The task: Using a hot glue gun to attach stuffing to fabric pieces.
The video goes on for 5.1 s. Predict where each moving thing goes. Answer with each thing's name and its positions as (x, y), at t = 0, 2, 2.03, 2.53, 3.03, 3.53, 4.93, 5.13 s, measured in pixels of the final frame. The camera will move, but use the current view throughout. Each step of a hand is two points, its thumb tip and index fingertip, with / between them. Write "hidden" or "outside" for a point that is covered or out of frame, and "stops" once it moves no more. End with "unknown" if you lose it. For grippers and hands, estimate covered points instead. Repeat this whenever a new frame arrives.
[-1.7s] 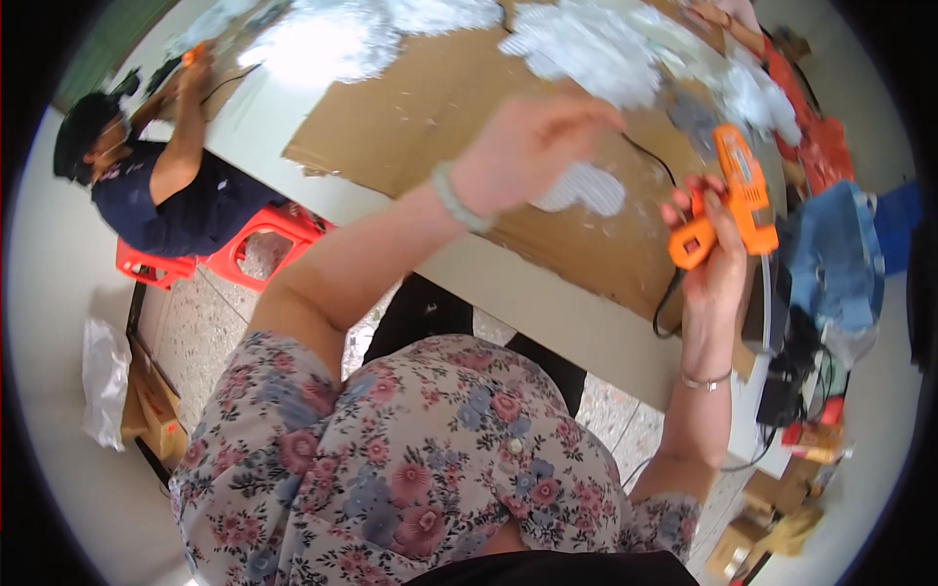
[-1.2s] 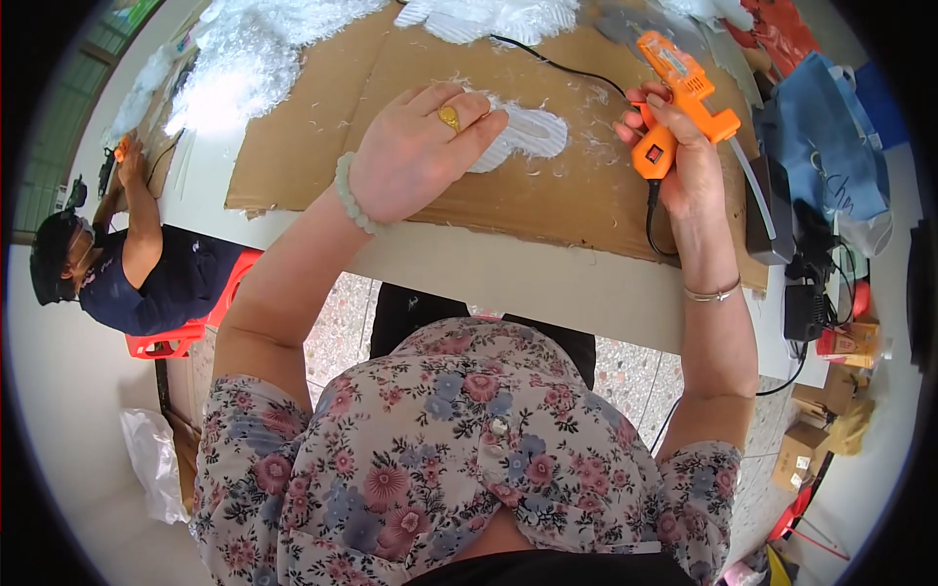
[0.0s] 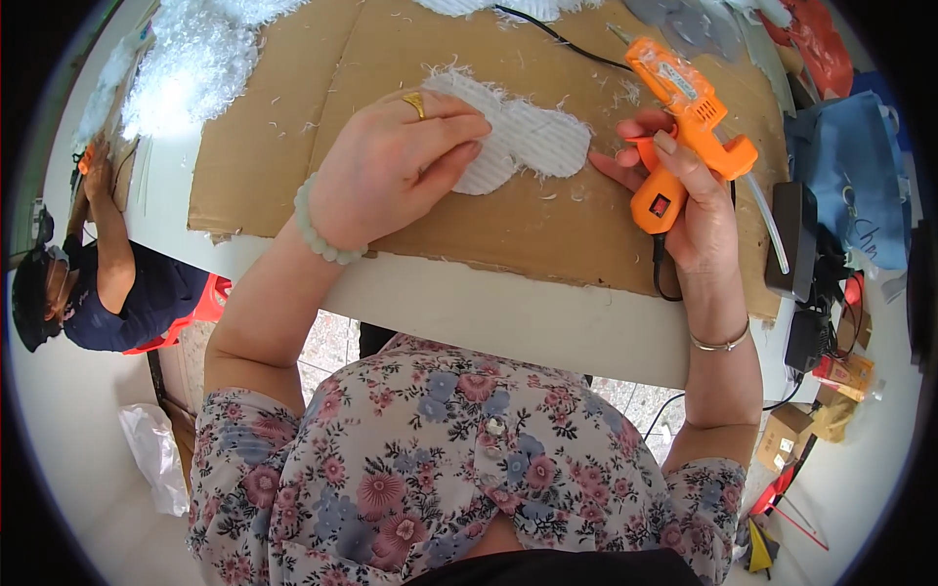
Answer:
orange hot glue gun: (695, 122) (660, 91) (660, 93) (648, 100) (649, 102) (645, 94) (630, 92) (643, 101)
left hand: (460, 152)/(484, 134) (455, 150)/(476, 127) (455, 150)/(476, 127) (446, 160)/(464, 141) (448, 163)/(469, 141) (439, 158)/(459, 135) (445, 164)/(446, 149) (444, 169)/(442, 158)
right hand: (669, 143)/(644, 114) (636, 119)/(613, 97) (636, 120)/(613, 98) (623, 131)/(600, 109) (624, 133)/(601, 111) (619, 127)/(597, 104) (605, 127)/(581, 104) (626, 127)/(603, 111)

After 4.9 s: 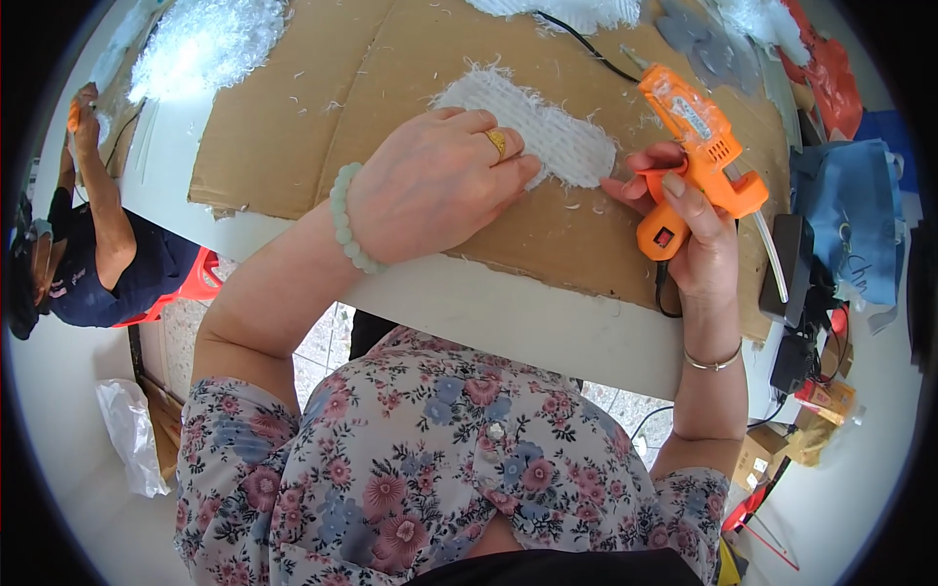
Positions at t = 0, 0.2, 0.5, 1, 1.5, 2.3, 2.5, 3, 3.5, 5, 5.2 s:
orange hot glue gun: (703, 151) (713, 162) (683, 187) (656, 187) (631, 173) (594, 132) (579, 135) (565, 116) (524, 93) (558, 98) (540, 108)
white frayed fabric piece: (531, 129) (525, 132) (515, 136) (505, 145) (495, 149) (474, 147) (474, 146) (465, 139) (463, 132) (467, 130) (458, 130)
left hand: (511, 184)/(514, 169) (503, 186)/(504, 174) (496, 192)/(494, 175) (484, 199)/(484, 186) (477, 206)/(473, 193) (459, 197)/(444, 190) (455, 197)/(440, 189) (443, 193)/(434, 188) (434, 196)/(436, 186) (435, 195)/(429, 188) (429, 191)/(423, 184)
right hand: (676, 180)/(652, 147) (697, 186)/(669, 157) (659, 225)/(661, 199) (634, 220)/(645, 202) (614, 214)/(624, 188) (581, 179)/(590, 155) (572, 183)/(577, 159) (559, 160)/(572, 140) (516, 132)/(541, 114) (546, 143)/(557, 129) (529, 153)/(541, 136)

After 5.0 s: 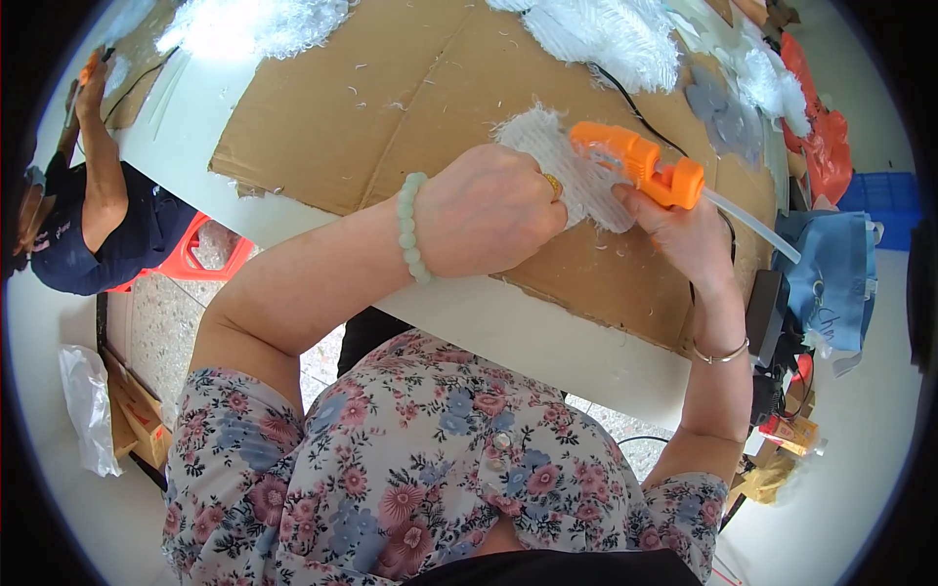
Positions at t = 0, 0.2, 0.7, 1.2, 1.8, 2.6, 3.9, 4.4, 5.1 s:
orange hot glue gun: (640, 158) (626, 163) (662, 177) (702, 190) (703, 212) (673, 225) (705, 244) (697, 239) (727, 264)
white frayed fabric piece: (569, 168) (562, 166) (577, 169) (594, 176) (601, 179) (598, 168) (630, 194) (637, 191) (616, 190)
left hand: (527, 219)/(524, 211) (523, 215)/(520, 207) (539, 216)/(532, 214) (558, 215)/(549, 215) (571, 209)/(557, 211) (590, 207)/(610, 203) (607, 204)/(623, 191) (614, 204)/(617, 196) (593, 200)/(596, 197)
right hand: (626, 194)/(632, 182) (612, 199)/(619, 186) (644, 209)/(649, 199) (682, 221)/(686, 203) (682, 245)/(684, 224) (662, 262)/(667, 240) (696, 275)/(702, 260) (688, 271)/(697, 257) (704, 283)/(710, 262)

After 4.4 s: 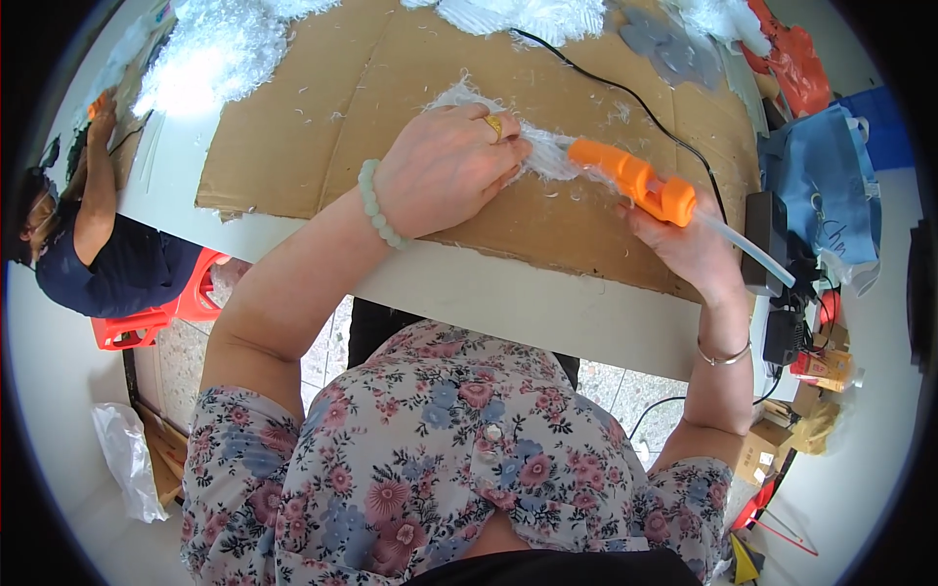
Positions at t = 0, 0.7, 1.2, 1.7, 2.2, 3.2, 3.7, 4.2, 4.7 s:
orange hot glue gun: (633, 176) (676, 197) (633, 178) (624, 179) (623, 186) (603, 186) (597, 175) (675, 177) (679, 112)
white frayed fabric piece: (531, 141) (506, 147) (500, 150) (494, 152) (487, 154) (496, 146) (508, 146) (512, 149) (543, 141)
left hand: (508, 162)/(510, 153) (482, 164)/(487, 160) (482, 177)/(475, 174) (480, 178)/(471, 175) (471, 178)/(462, 178) (476, 173)/(470, 173) (486, 160)/(479, 163) (483, 151)/(490, 140) (520, 167)/(519, 154)
right hand: (631, 216)/(640, 197) (651, 224)/(656, 199) (614, 210)/(621, 189) (609, 207)/(616, 190) (604, 216)/(612, 200) (592, 226)/(595, 206) (588, 213)/(594, 194) (647, 200)/(652, 179) (670, 98)/(652, 113)

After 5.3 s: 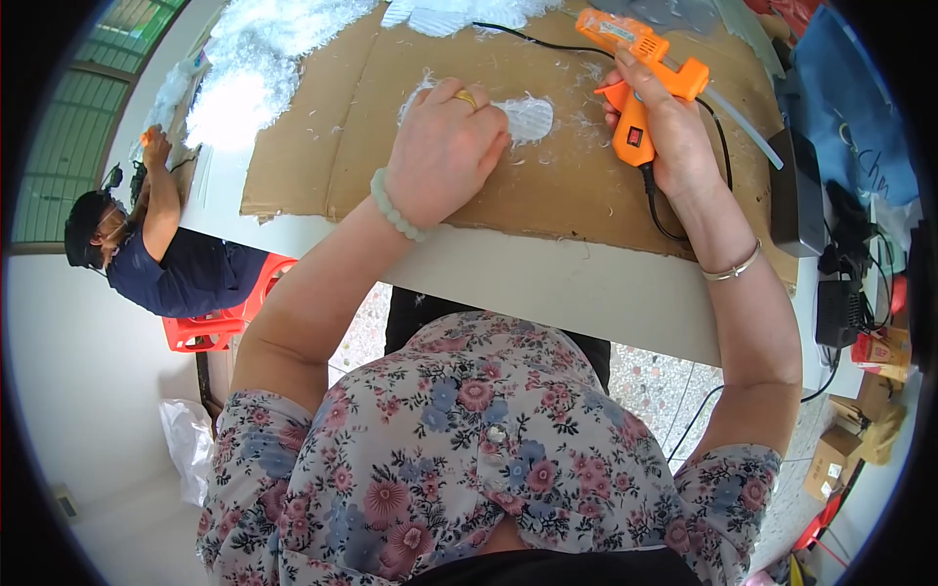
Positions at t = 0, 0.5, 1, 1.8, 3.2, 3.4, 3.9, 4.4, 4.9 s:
orange hot glue gun: (645, 69) (642, 63) (575, 36) (566, 28) (551, 49) (542, 61) (556, 81) (588, 83) (580, 75)
white frayed fabric piece: (513, 117) (475, 124) (470, 108) (362, 119) (439, 138) (410, 152) (410, 152) (467, 141) (359, 130)
left hand: (497, 137)/(490, 134) (451, 122)/(450, 110) (463, 133)/(458, 126) (471, 105)/(462, 96) (435, 118)/(439, 108) (411, 106)/(419, 96) (352, 124)/(361, 120) (437, 198)/(428, 175) (452, 184)/(442, 156)
right hand: (624, 56)/(612, 74) (616, 54)/(605, 66) (544, 35)/(539, 44) (535, 30)/(530, 42) (517, 44)/(516, 56) (509, 54)/(509, 66) (527, 78)/(529, 81) (563, 79)/(555, 94) (561, 65)/(553, 87)

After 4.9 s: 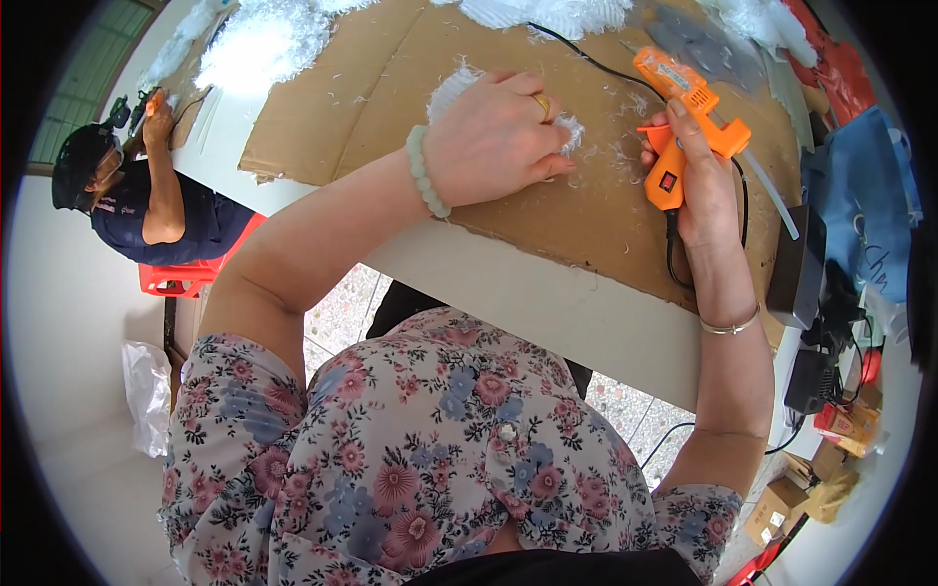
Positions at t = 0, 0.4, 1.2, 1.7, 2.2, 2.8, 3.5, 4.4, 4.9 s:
orange hot glue gun: (692, 110) (687, 96) (619, 127) (511, 127) (505, 121) (501, 145) (507, 166) (644, 129) (675, 99)
white frayed fabric piece: (454, 95) (441, 87) (444, 139) (452, 148) (456, 153) (452, 165) (446, 166) (506, 132) (511, 121)
left hand: (556, 167)/(553, 139) (556, 153)/(550, 126) (381, 85)/(388, 73) (410, 102)/(416, 103) (414, 105)/(417, 110) (412, 109)/(411, 110) (414, 112)/(415, 113) (458, 92)/(455, 85) (468, 63)/(470, 59)
right hand: (683, 98)/(665, 112) (670, 90)/(654, 102) (592, 152)/(584, 152) (485, 170)/(501, 155) (482, 152)/(502, 131) (480, 182)/(502, 164) (488, 205)/(508, 195) (629, 139)/(611, 142) (678, 100)/(643, 117)

